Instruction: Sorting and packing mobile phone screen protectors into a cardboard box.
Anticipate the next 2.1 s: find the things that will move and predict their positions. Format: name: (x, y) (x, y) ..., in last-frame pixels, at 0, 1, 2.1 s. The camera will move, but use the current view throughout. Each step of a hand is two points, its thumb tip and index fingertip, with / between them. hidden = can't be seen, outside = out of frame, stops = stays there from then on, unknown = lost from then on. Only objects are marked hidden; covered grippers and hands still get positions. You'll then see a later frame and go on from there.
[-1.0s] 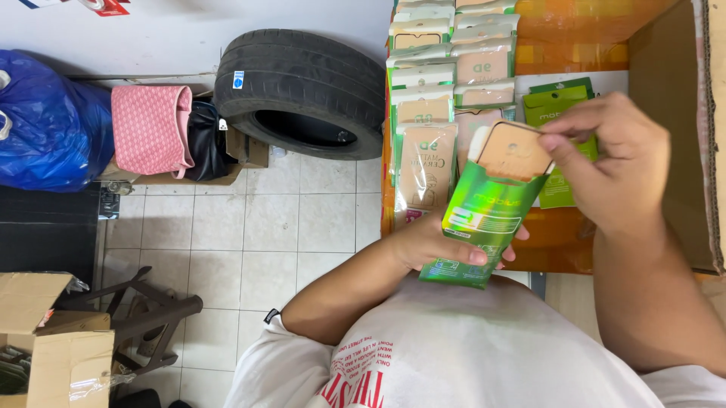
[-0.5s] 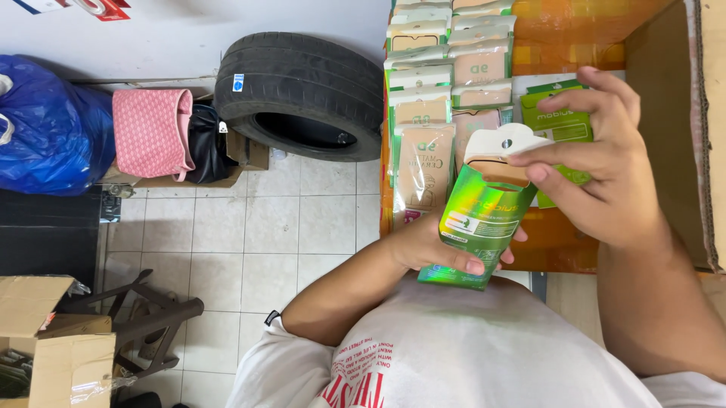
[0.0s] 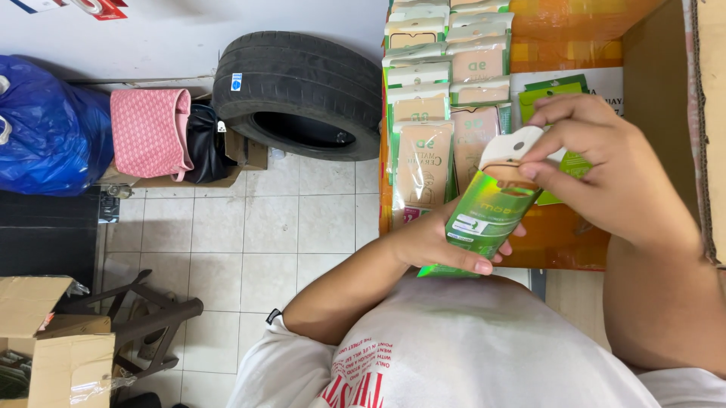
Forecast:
tan-backed screen protector: (507, 176) (519, 191) (503, 187)
left hand: (488, 269)/(516, 206) (492, 276)/(512, 187) (477, 275)/(514, 229)
right hand: (527, 173)/(526, 162) (544, 181)/(576, 172) (535, 171)/(522, 162)

